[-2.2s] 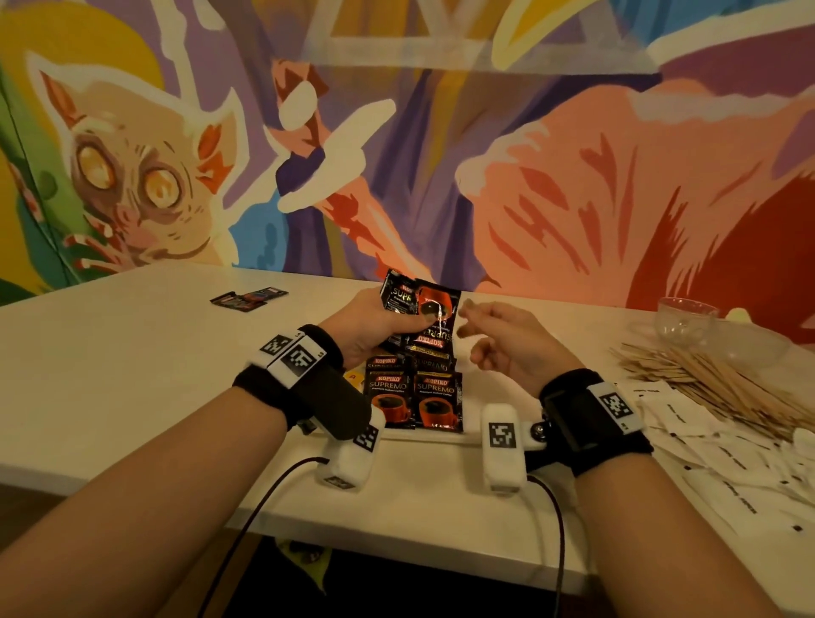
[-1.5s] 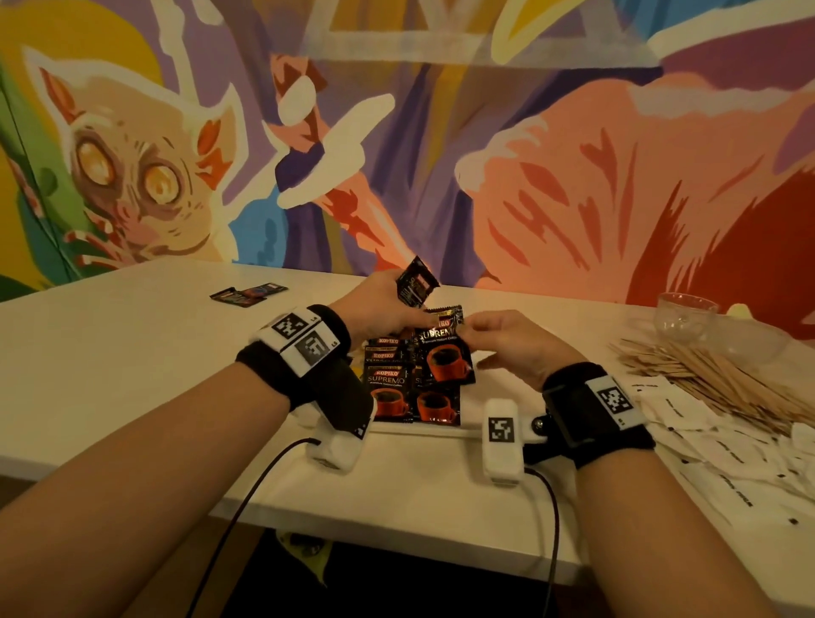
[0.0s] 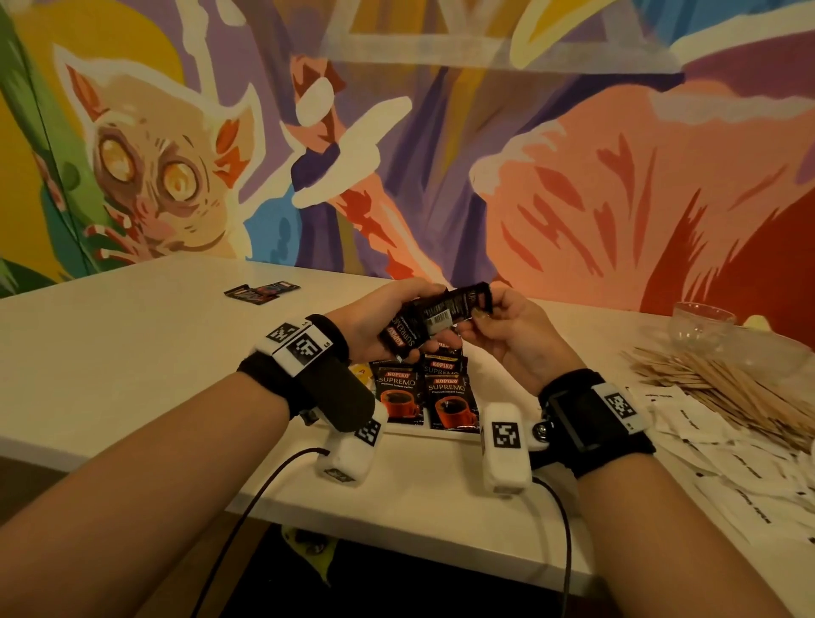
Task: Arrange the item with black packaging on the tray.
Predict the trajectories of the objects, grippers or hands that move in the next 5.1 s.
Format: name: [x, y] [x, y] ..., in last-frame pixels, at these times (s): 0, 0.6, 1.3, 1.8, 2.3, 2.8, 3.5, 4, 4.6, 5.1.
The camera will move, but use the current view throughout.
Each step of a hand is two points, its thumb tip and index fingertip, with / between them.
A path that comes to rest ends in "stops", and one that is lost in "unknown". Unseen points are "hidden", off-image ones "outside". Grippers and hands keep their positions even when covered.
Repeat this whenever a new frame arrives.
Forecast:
black coffee sachet: [450, 310] [424, 334] [397, 396] stops
black coffee sachet: [402, 334] [374, 299] [403, 295] [423, 293] [453, 313] [456, 296] [475, 382] [470, 403] stops
left hand: [441, 288]/[456, 314] [404, 324]/[389, 315] [389, 360]/[386, 309] [422, 245]/[448, 296] [464, 342]/[461, 303] [443, 301]/[421, 256] [435, 374]/[446, 340] [342, 281]/[353, 267] [262, 298]/[268, 287] [288, 285]/[267, 287]
right hand: [472, 319]/[471, 303] [446, 331]/[433, 311] [413, 382]/[399, 362] [469, 306]/[458, 301] [470, 284]/[449, 299] [464, 316]/[476, 293] [474, 372]/[464, 359] [455, 329]/[456, 335] [397, 297]/[408, 316] [418, 314]/[411, 319]

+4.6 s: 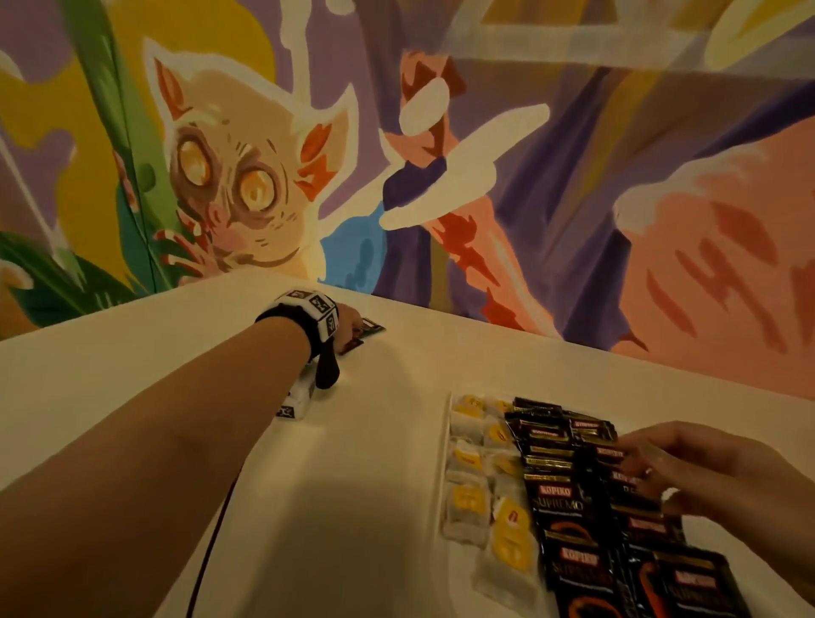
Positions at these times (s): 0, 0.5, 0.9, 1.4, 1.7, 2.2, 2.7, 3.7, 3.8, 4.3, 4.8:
black coffee sachet: [367, 329] [371, 347] [385, 361] [561, 300] [789, 405] [723, 437] [720, 454] [614, 594] [609, 590] [582, 578] [581, 590]
black coffee sachet: [350, 344] [352, 353] [372, 378] [628, 373] outside outside outside outside outside outside outside
left hand: [345, 346]/[350, 329] [376, 330]/[348, 328] [379, 377]/[355, 343] [551, 322]/[547, 314] [757, 418]/[755, 409] [721, 431]/[728, 428] [725, 458]/[726, 438] [606, 596]/[584, 566] [608, 600]/[576, 564] [591, 598]/[560, 497] [578, 543]/[560, 531]
right hand: [640, 456]/[607, 452] [615, 444]/[600, 447] [630, 451]/[604, 450] [694, 438]/[677, 439] outside/[796, 421] [790, 452]/[794, 444] [808, 460]/outside outside/[738, 600] outside/[738, 616] outside/[685, 566] [703, 598]/[694, 578]

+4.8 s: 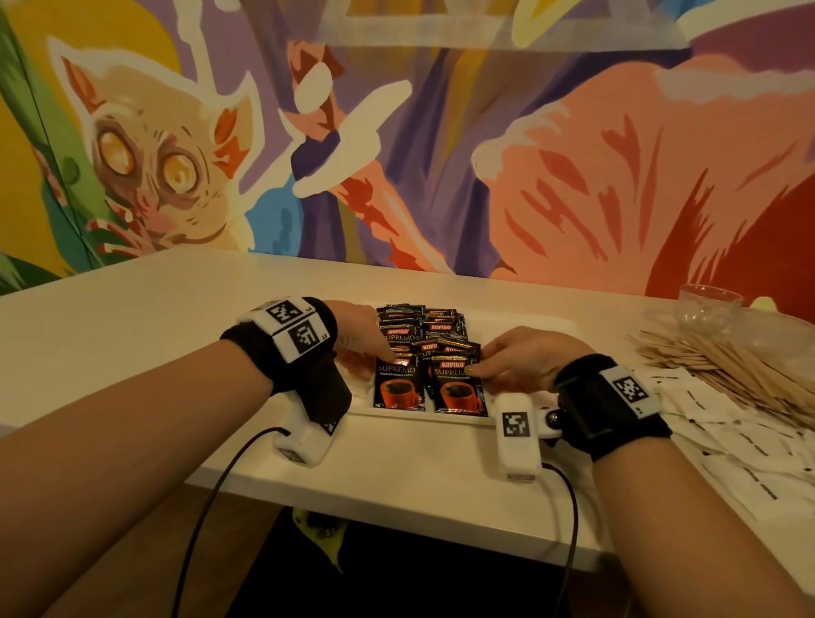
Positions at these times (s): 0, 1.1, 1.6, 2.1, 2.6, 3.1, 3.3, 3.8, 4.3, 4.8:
left hand: [396, 358]/[389, 355] [398, 260]/[391, 301] [400, 260]/[397, 297] [403, 257]/[400, 296] [405, 257]/[414, 301] [400, 253]/[404, 299] [413, 261]/[431, 317] [425, 266]/[433, 308] [434, 337]/[416, 338] [432, 342]/[424, 346]
right hand: [466, 374]/[470, 371] [466, 287]/[455, 312] [464, 271]/[458, 304] [461, 268]/[462, 300] [461, 272]/[460, 303] [465, 273]/[463, 297] [460, 288]/[441, 316] [457, 291]/[445, 317] [468, 340]/[468, 342] [490, 355]/[470, 344]

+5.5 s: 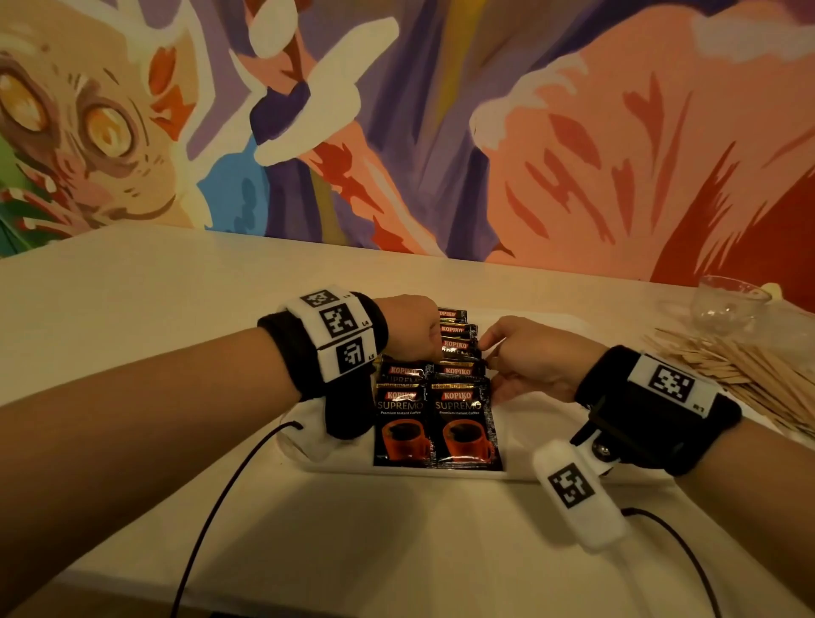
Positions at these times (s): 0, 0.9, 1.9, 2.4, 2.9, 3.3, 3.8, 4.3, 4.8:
left hand: [441, 347]/[436, 356] [394, 394]/[388, 367] [379, 341]/[403, 321] [378, 327]/[377, 329] [375, 336]/[379, 341] [407, 273]/[388, 310] [399, 250]/[389, 297] [405, 253]/[389, 299] [413, 261]/[407, 309]
right hand: [507, 362]/[484, 353] [461, 414]/[454, 396] [488, 334]/[445, 318] [454, 338]/[465, 343] [465, 326]/[468, 332] [482, 318]/[472, 318] [471, 305]/[469, 297] [463, 303]/[457, 319] [464, 324]/[459, 337]

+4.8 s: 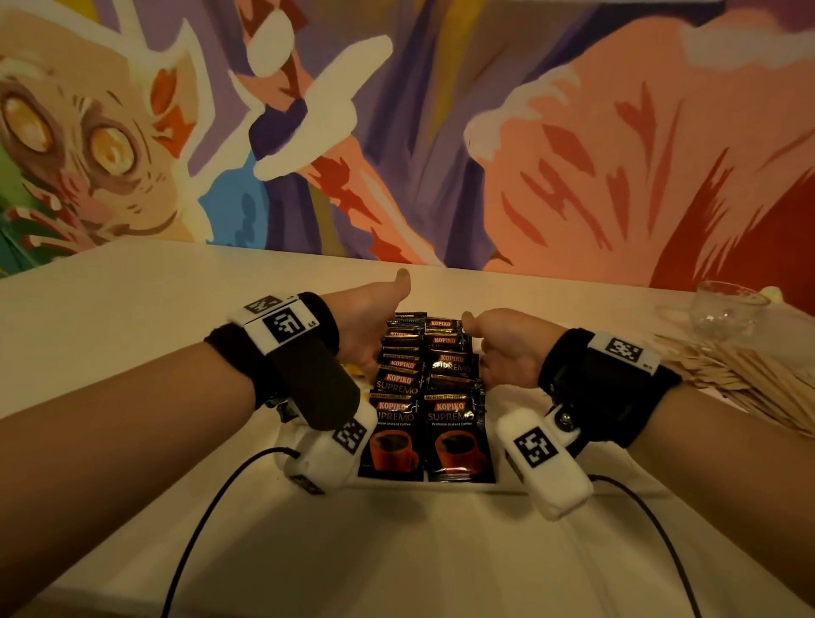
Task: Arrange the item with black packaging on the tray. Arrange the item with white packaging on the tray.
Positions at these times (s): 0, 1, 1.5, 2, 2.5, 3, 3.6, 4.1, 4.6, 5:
bunch of white sugar packets: hidden [797, 464] [797, 464] [736, 440] [718, 425] [716, 423] [764, 322] [603, 270] [500, 267] [440, 282]
left hand: [408, 273]/[403, 321] [432, 302]/[415, 342] [745, 465]/[717, 459] [689, 409]/[695, 404] [713, 448]/[696, 376] [722, 461]/[696, 384] [738, 310]/[690, 321] [575, 207]/[645, 238] [478, 229]/[520, 239] [439, 252]/[457, 247]
right hand: [459, 335]/[454, 348] [499, 392]/[495, 372] [807, 421]/[780, 427] [734, 446]/[794, 449] [722, 466]/[722, 444] [700, 453]/[698, 437] [736, 332]/[741, 297] [588, 273]/[609, 217] [493, 257]/[513, 246] [529, 264]/[497, 253]

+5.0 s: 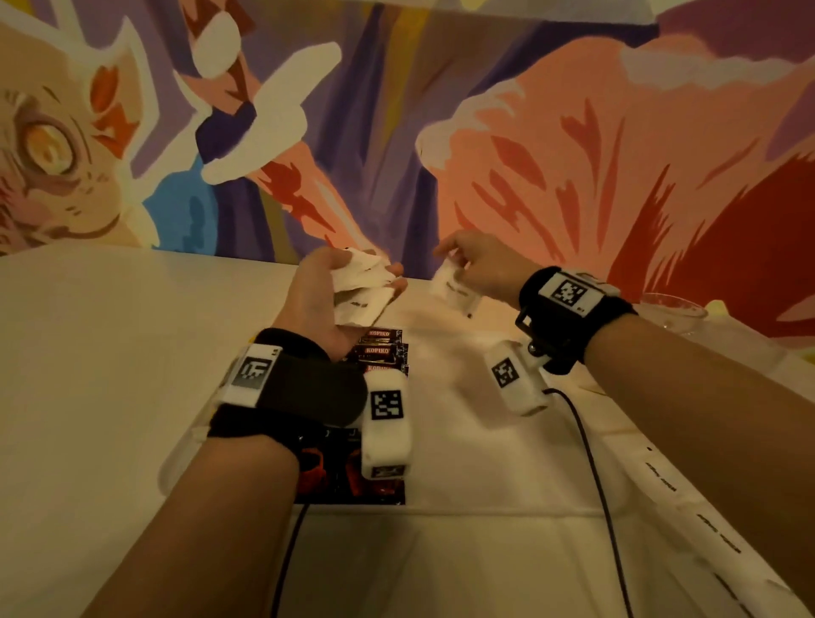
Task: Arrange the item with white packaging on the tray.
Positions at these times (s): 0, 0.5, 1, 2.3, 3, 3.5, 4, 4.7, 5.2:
bunch of white sugar packets: [362, 288] [351, 298] [355, 297] [383, 323] [357, 312] [372, 315] [380, 329] [385, 336] [369, 321]
white sugar packet: [455, 289] [431, 346] [426, 347] [422, 344] [422, 344] [422, 344] [422, 344] [422, 344] hidden
white sugar packet: hidden hidden [357, 262] [413, 281] [449, 345] [449, 344] [449, 344] [449, 344] hidden
white sugar packet: hidden hidden hidden hidden hidden [371, 283] [419, 272] [425, 275] [440, 335]
left hand: [361, 257]/[384, 253] [356, 269]/[365, 268] [369, 265]/[377, 270] [409, 281]/[407, 285] [365, 274]/[373, 277] [352, 234]/[394, 268] [390, 258]/[407, 282] [413, 275]/[414, 283] [376, 278]/[388, 280]
right hand: [465, 272]/[434, 261] [438, 356]/[431, 334] [423, 345]/[411, 325] [422, 276]/[426, 251] [469, 339]/[469, 342] [409, 261]/[406, 281] [420, 282]/[419, 267] [427, 267]/[428, 253] [459, 338]/[458, 337]

